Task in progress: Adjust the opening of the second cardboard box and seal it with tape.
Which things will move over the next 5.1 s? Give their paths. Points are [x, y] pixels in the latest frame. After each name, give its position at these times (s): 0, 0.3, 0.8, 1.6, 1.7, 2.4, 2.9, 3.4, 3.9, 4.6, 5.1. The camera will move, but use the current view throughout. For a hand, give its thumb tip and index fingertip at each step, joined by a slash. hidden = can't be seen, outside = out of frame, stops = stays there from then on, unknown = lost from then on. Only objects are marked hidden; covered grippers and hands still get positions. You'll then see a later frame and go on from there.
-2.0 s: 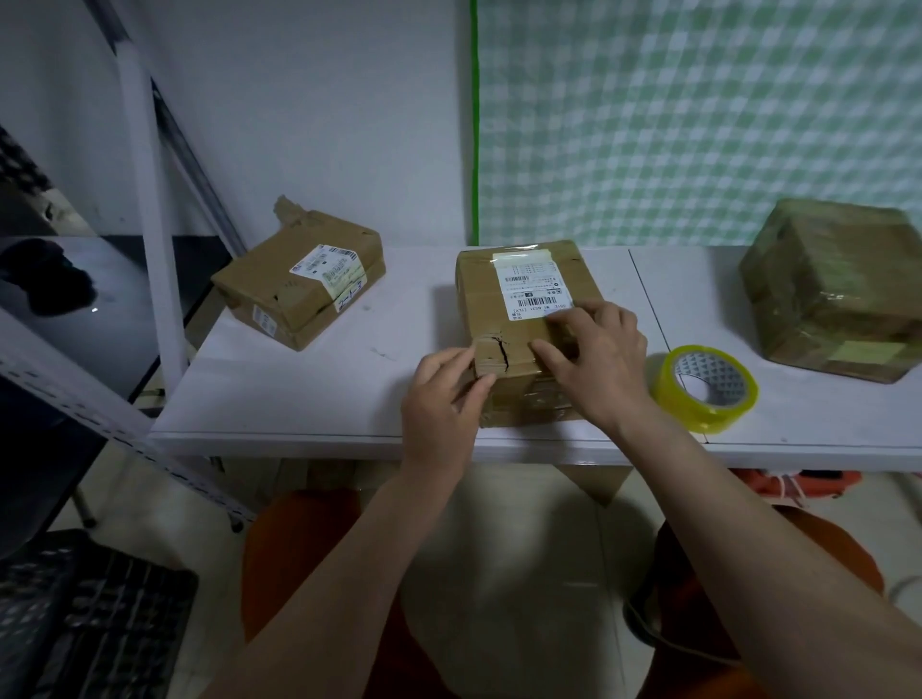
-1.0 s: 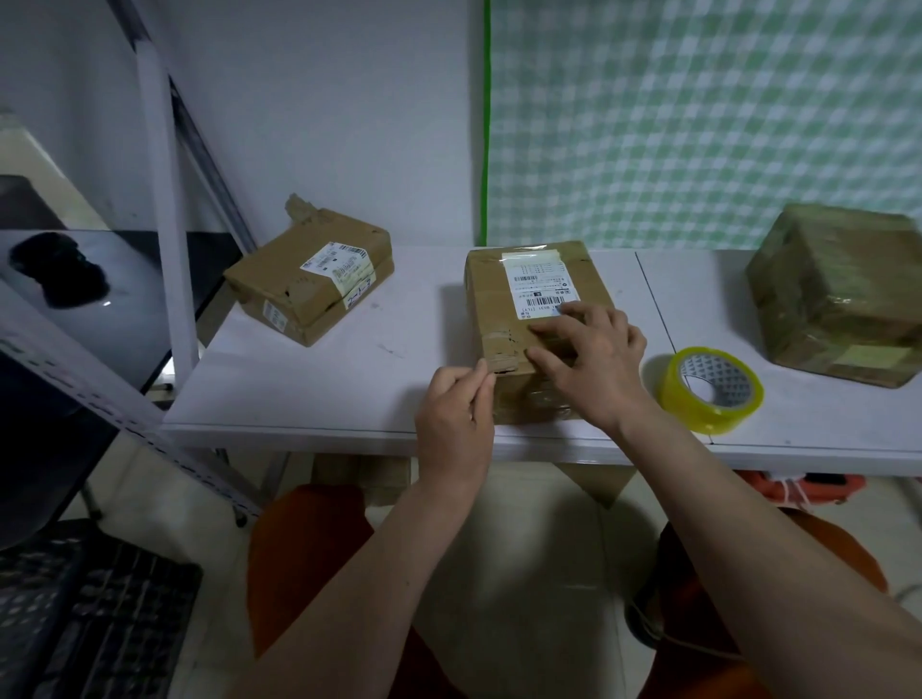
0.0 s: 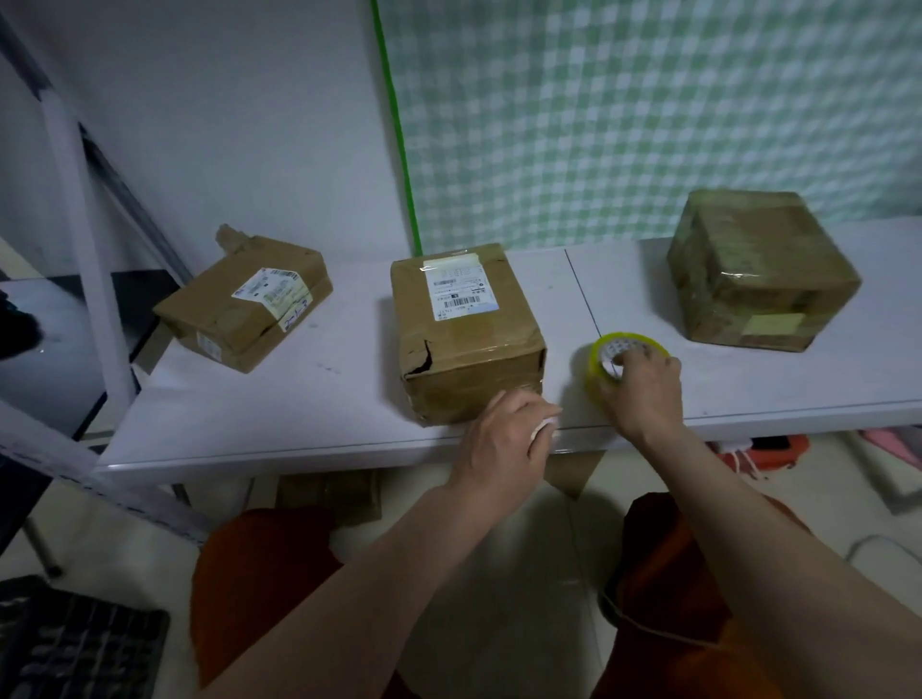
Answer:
yellow roll of packing tape: [625, 366] [630, 365] [629, 337] [554, 297] [543, 293] [481, 329] [467, 343] [424, 341] [447, 351] [434, 327] [431, 332]
left hand: [545, 423]/[554, 408] [558, 424]/[564, 401] [584, 399]/[582, 357] [471, 223]/[515, 264] [479, 237]/[501, 253] [468, 260]/[495, 247] [511, 365]/[461, 262] [426, 271]/[451, 288] [421, 268]/[448, 261] [488, 390]/[420, 256] [483, 389]/[414, 269]
right hand: [602, 373]/[623, 365] [598, 377]/[612, 379] [639, 327]/[629, 328] [599, 295]/[570, 292] [591, 291]/[561, 292] [516, 264]/[492, 286] [495, 272]/[476, 298] [463, 313]/[458, 322] [446, 295]/[434, 319] [450, 291]/[435, 316] [455, 322]/[438, 312]

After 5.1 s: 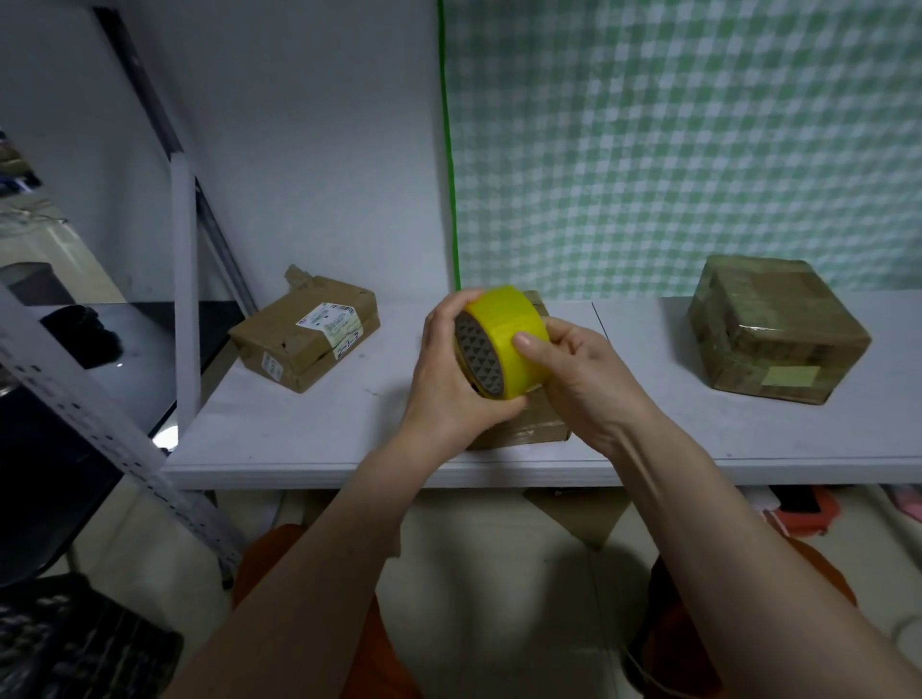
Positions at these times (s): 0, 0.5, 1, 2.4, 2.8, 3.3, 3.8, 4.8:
yellow roll of packing tape: [501, 342] [505, 356] [503, 341] [499, 335] [504, 337] [500, 337] [503, 341] [517, 356]
left hand: [533, 400]/[479, 298] [537, 389]/[485, 313] [493, 311]/[488, 312] [490, 306]/[480, 310] [495, 311]/[480, 309] [487, 310]/[478, 315] [491, 312]/[481, 314] [549, 404]/[505, 297]
right hand: [514, 340]/[496, 335] [525, 366]/[499, 346] [515, 325]/[505, 351] [533, 318]/[504, 331] [543, 331]/[523, 342] [529, 316]/[501, 329] [536, 340]/[516, 335] [534, 348]/[508, 342]

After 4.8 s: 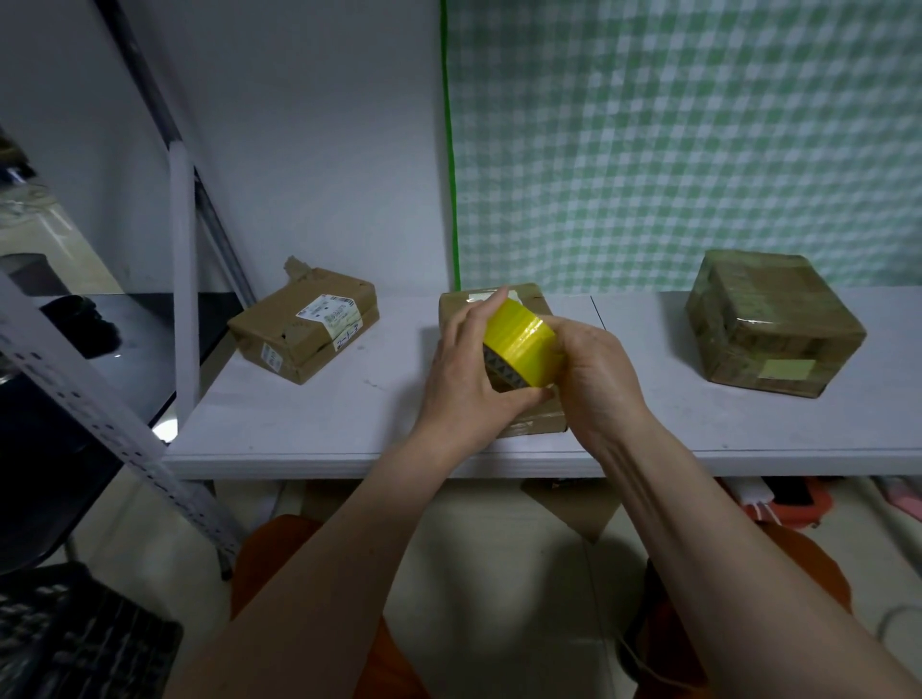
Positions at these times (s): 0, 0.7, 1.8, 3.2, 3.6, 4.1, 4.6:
left hand: [550, 393]/[507, 287] [534, 393]/[491, 290] [536, 401]/[511, 292] [531, 389]/[505, 297] [532, 393]/[508, 298] [544, 385]/[513, 298] [530, 373]/[501, 290]
right hand: [536, 337]/[510, 331] [541, 343]/[534, 326] [551, 350]/[553, 342] [546, 341]/[542, 330] [553, 339]/[553, 339] [559, 338]/[549, 312] [538, 340]/[537, 326]

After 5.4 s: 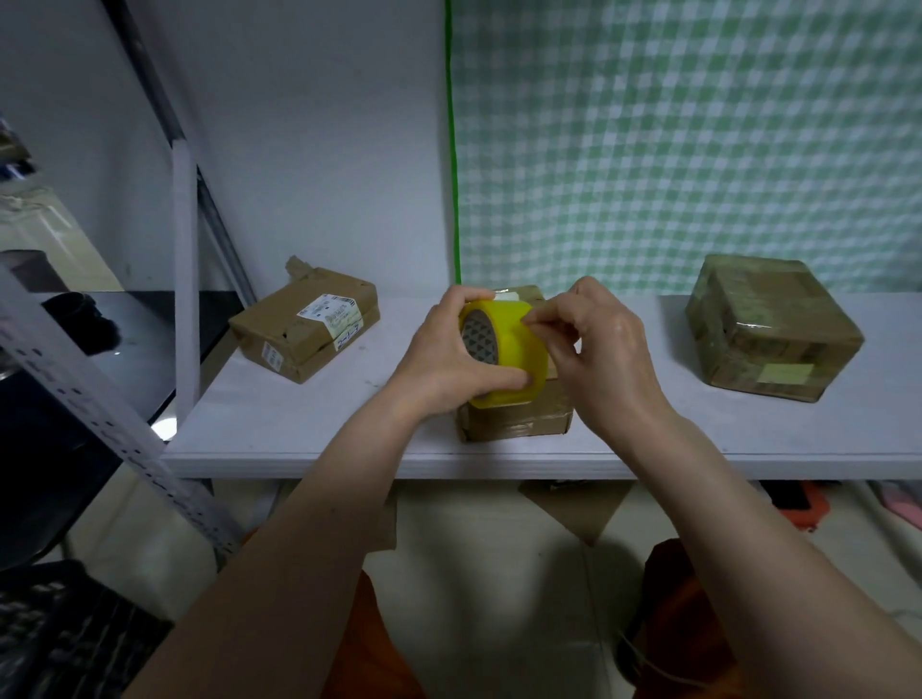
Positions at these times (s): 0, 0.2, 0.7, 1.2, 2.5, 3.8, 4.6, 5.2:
yellow roll of packing tape: [503, 352] [500, 345] [488, 330] [475, 297] [547, 319] [523, 332] [522, 331] [524, 324]
left hand: [532, 377]/[495, 295] [535, 369]/[488, 289] [527, 336]/[463, 279] [513, 316]/[450, 247] [506, 301]/[506, 304] [521, 328]/[528, 322] [515, 343]/[531, 329] [516, 330]/[532, 314]
right hand: [541, 326]/[527, 315] [544, 327]/[518, 289] [537, 335]/[522, 302] [540, 330]/[520, 309] [559, 294]/[541, 317] [535, 341]/[520, 338] [534, 342]/[520, 338] [535, 335]/[523, 331]

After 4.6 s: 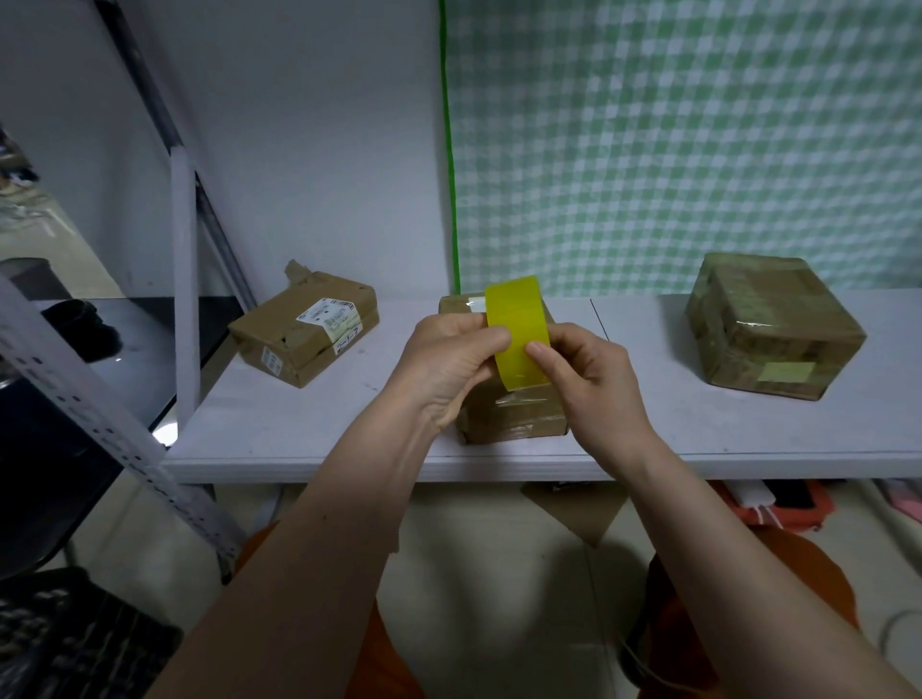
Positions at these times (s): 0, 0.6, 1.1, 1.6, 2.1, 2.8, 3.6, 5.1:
yellow roll of packing tape: [519, 333] [520, 326] [521, 325] [516, 325] [515, 324] [519, 332] [522, 367] [479, 337]
left hand: [511, 345]/[527, 331] [512, 332]/[528, 316] [514, 340]/[533, 318] [507, 341]/[528, 319] [507, 341]/[528, 319] [494, 330]/[499, 298] [484, 365]/[480, 366] [497, 342]/[491, 337]
right hand: [531, 344]/[516, 340] [531, 337]/[519, 333] [531, 336]/[519, 335] [525, 338]/[513, 336] [524, 336]/[512, 337] [528, 335]/[519, 348] [512, 366]/[528, 393] [515, 355]/[517, 355]

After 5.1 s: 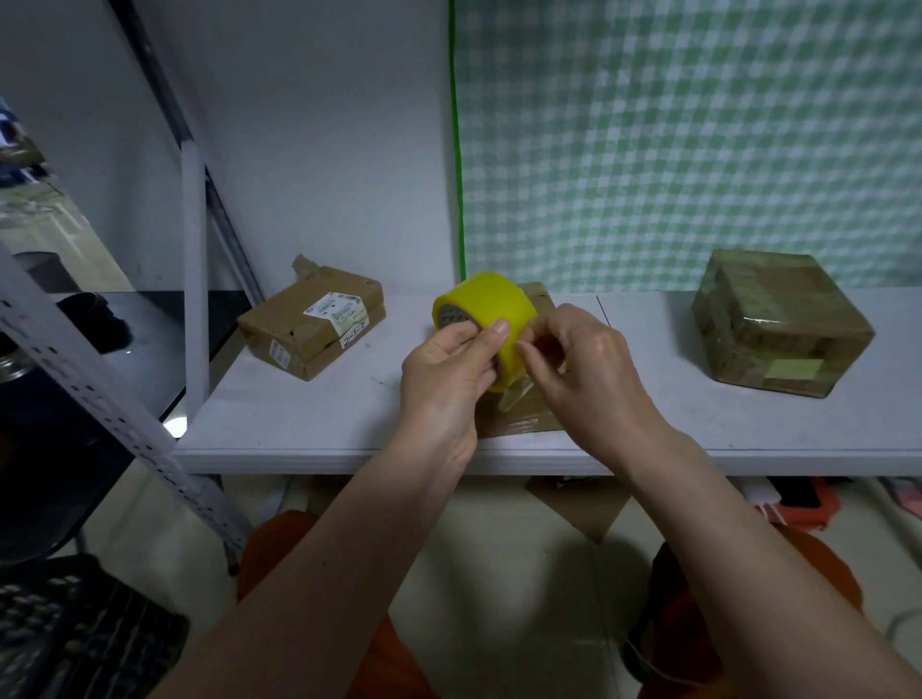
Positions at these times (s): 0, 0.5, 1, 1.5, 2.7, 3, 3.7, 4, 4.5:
yellow roll of packing tape: [486, 327] [489, 328] [480, 331] [486, 330] [501, 350] [496, 353] [504, 371] [512, 384] [511, 384]
left hand: [504, 331]/[497, 328] [499, 317]/[499, 319] [499, 325]/[491, 328] [503, 316]/[499, 322] [483, 291]/[489, 309] [479, 291]/[483, 310] [524, 376]/[512, 314] [520, 333]/[519, 320] [504, 311]/[509, 306]
right hand: [521, 344]/[523, 345] [523, 346]/[529, 334] [516, 337]/[519, 336] [515, 340]/[525, 336] [504, 323]/[508, 332] [518, 323]/[511, 330] [521, 308]/[518, 315] [522, 316]/[514, 324] [526, 309]/[510, 316]

